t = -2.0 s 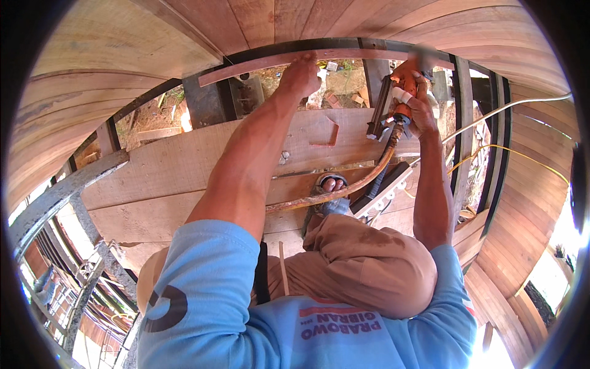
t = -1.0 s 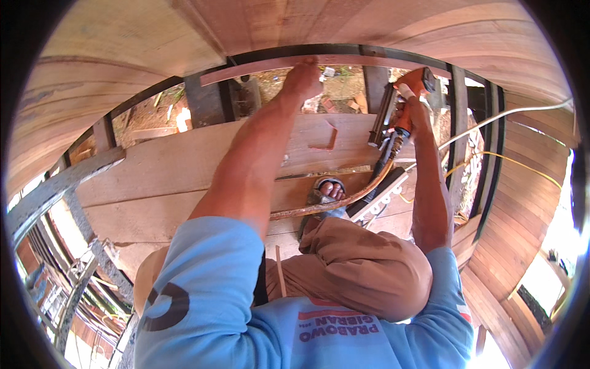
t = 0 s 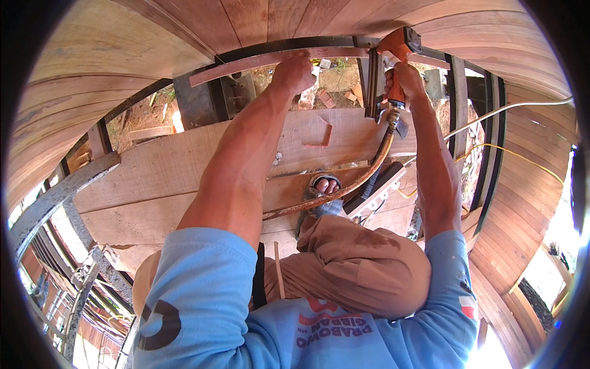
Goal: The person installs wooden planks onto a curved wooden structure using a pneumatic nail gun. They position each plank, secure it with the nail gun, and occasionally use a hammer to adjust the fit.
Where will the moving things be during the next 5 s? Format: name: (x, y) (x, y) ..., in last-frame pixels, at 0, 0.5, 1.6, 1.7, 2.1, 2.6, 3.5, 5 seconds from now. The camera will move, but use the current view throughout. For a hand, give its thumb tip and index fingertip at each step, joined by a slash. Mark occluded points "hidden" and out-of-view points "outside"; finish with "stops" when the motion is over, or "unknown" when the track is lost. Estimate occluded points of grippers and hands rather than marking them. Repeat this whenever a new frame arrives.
orange pneumatic nail gun: (393, 59) (395, 59) (405, 64) (405, 64) (406, 64) (401, 65) (397, 68) (387, 111)
left hand: (310, 76)/(305, 61) (311, 76)/(305, 61) (311, 77)/(304, 63) (311, 78)/(304, 64) (310, 75)/(304, 69) (310, 78)/(304, 72) (311, 76)/(304, 73) (248, 144)/(246, 127)
right hand: (388, 56)/(390, 72) (387, 58)/(390, 71) (401, 63)/(399, 71) (400, 61)/(399, 71) (403, 60)/(400, 72) (398, 62)/(396, 74) (395, 62)/(393, 80) (390, 113)/(387, 114)

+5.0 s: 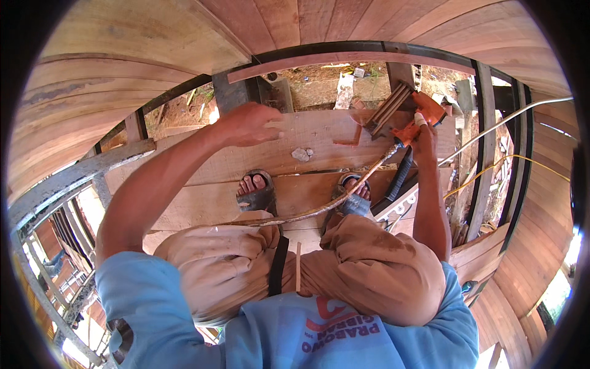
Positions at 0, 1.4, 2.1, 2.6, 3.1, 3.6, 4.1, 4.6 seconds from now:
left hand: (279, 137)/(278, 122) (290, 84)/(289, 65) (252, 125)/(247, 115) (274, 121)/(269, 112) (312, 349)/(303, 303) unknown
right hand: (418, 116)/(415, 117) (555, 127)/(520, 65) (415, 92)/(404, 78) (421, 115)/(412, 100) (400, 361)/(396, 349) outside outside outside

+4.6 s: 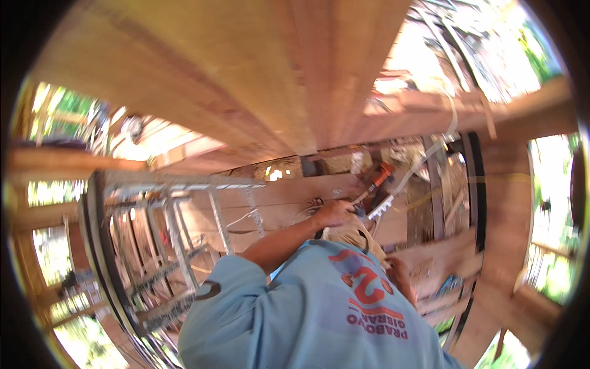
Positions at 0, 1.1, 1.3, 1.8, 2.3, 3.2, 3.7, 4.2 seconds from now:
red pencil: hidden (410, 178) (399, 179) (357, 156) (338, 151) (330, 151) stops
left hand: (356, 219)/(354, 212) (391, 193)/(391, 195) (379, 189)/(379, 193) (325, 182)/(323, 183) (316, 164)/(314, 162) (307, 173)/(304, 172) stops
right hand: (386, 265)/(387, 261) (401, 178)/(398, 183) (389, 177)/(386, 183) (347, 156)/(348, 163) (331, 151)/(332, 154) (324, 152)/(326, 154) stops

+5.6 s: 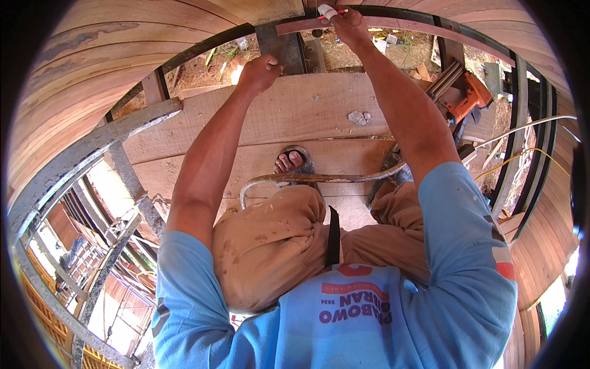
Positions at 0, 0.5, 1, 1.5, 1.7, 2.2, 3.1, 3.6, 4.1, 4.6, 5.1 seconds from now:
red pencil: (337, 13) (338, 13) (338, 13) (338, 13) (334, 13) (336, 13) (338, 13) (395, 25) (444, 146) (423, 139) (419, 119)
right hand: (329, 12)/(332, 12) (329, 11)/(333, 12) (333, 15)/(333, 10) (329, 12)/(332, 10) (327, 13)/(326, 8) (327, 13)/(327, 7) (328, 11)/(331, 15) (390, 33)/(387, 39) (450, 131)/(439, 129) (420, 142)/(411, 144) (418, 126)/(412, 116)

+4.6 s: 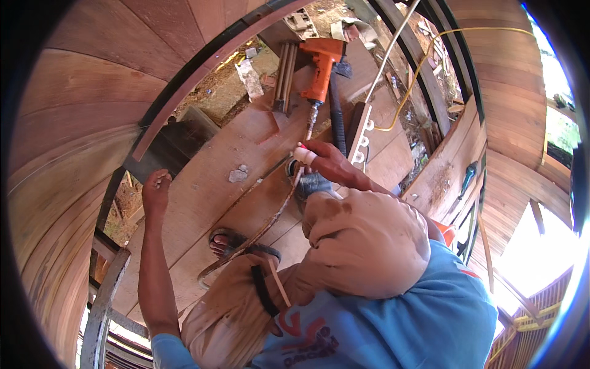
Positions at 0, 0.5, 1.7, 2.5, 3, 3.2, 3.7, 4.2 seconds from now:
red pencil: (301, 146) (276, 141) hidden hidden hidden hidden hidden hidden
right hand: (297, 155)/(296, 158) (275, 151)/(270, 141) (373, 172)/(359, 158) unknown

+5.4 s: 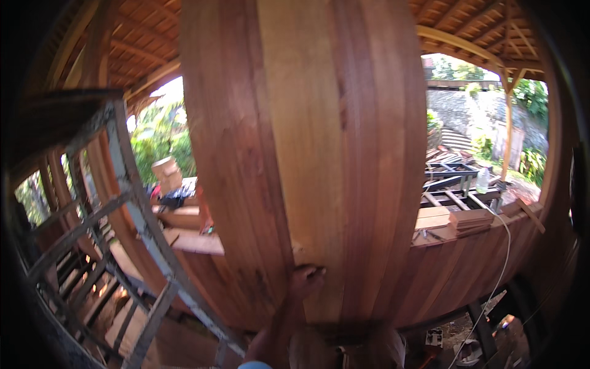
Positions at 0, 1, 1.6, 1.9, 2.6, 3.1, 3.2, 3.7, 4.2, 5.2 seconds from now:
left hand: (323, 270)/(317, 279) (319, 274)/(318, 281) (295, 278)/(296, 281) (328, 332)/(326, 330) (343, 331)/(343, 335) (348, 323)/(348, 327) (349, 321)/(350, 325) (350, 319)/(352, 322) (349, 322)/(350, 326) (356, 325)/(356, 331)

